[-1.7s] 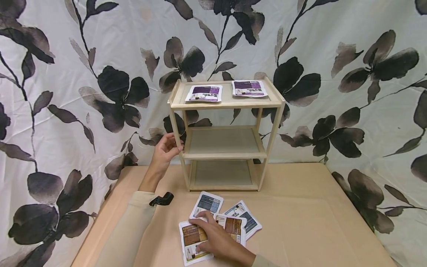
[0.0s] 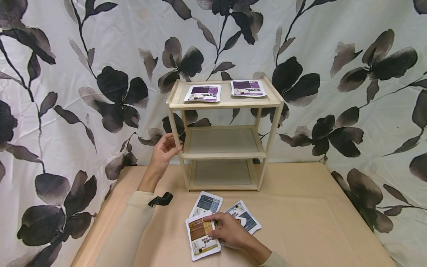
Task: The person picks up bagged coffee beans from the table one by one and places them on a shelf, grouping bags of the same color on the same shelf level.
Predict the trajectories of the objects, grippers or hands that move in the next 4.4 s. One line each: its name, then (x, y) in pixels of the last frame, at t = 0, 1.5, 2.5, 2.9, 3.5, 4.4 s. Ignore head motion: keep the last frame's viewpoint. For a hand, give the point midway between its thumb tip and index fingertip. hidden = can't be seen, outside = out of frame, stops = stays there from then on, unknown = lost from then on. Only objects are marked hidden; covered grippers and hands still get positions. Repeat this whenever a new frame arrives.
brown and yellow coffee bag: (203, 237) (218, 193) (225, 167) (227, 157) (227, 144) (237, 139)
right hand: (211, 229) (230, 187) (239, 162) (241, 151) (242, 138) (253, 132)

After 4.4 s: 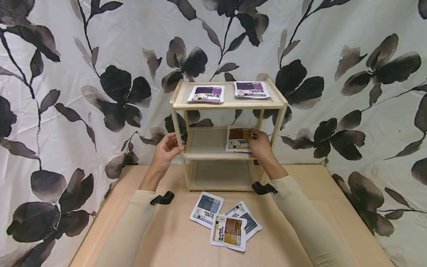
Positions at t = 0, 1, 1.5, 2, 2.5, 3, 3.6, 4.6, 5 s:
brown and yellow coffee bag: (228, 232) (228, 232) (228, 232) (228, 232) (228, 232) (228, 232) (229, 233) (226, 225) (225, 224)
right hand: (256, 133) (248, 136) (242, 152) (236, 172) (233, 190) (232, 207) (234, 223) (235, 219) (233, 224)

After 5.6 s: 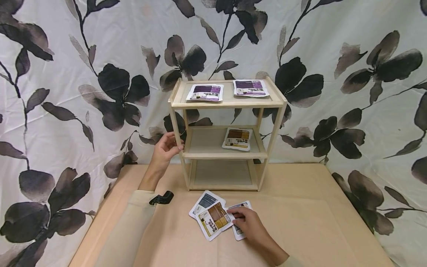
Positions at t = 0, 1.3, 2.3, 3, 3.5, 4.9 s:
brown and yellow coffee bag: (215, 220) (213, 224) (212, 223) (212, 223) (214, 221) (215, 199)
right hand: (236, 217) (219, 214) (216, 216) (218, 215) (220, 212) (225, 191)

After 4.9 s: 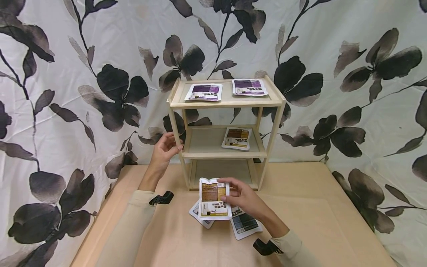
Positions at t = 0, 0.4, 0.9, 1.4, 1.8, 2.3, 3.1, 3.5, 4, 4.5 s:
brown and yellow coffee bag: (215, 199) (214, 192) (214, 184) (214, 178) (214, 168) (212, 156) (209, 141) (208, 137) stops
right hand: (225, 190) (225, 183) (225, 176) (225, 169) (225, 160) (223, 148) (219, 133) (218, 129) stops

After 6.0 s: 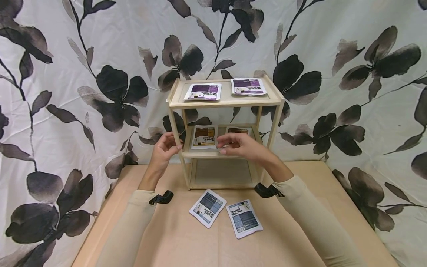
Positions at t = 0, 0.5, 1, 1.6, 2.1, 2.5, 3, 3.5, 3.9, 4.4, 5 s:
right hand: (224, 147) (230, 162) (234, 178) (238, 191) (241, 198) (243, 200) (243, 203) (246, 206) (244, 213) stops

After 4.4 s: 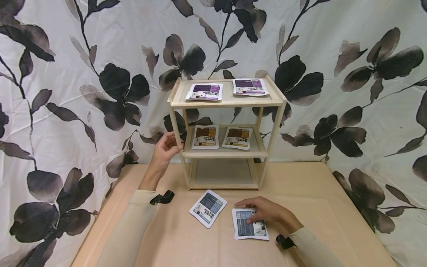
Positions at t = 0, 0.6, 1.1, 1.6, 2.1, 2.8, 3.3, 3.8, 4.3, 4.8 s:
blue and white coffee bag: (250, 224) (244, 219) (242, 222) (240, 216) (239, 209) (237, 196) (234, 187) (232, 179) (231, 173) (233, 174)
right hand: (246, 214) (247, 213) (249, 218) (247, 209) (248, 204) (248, 191) (246, 183) (244, 177) (244, 172) (246, 172)

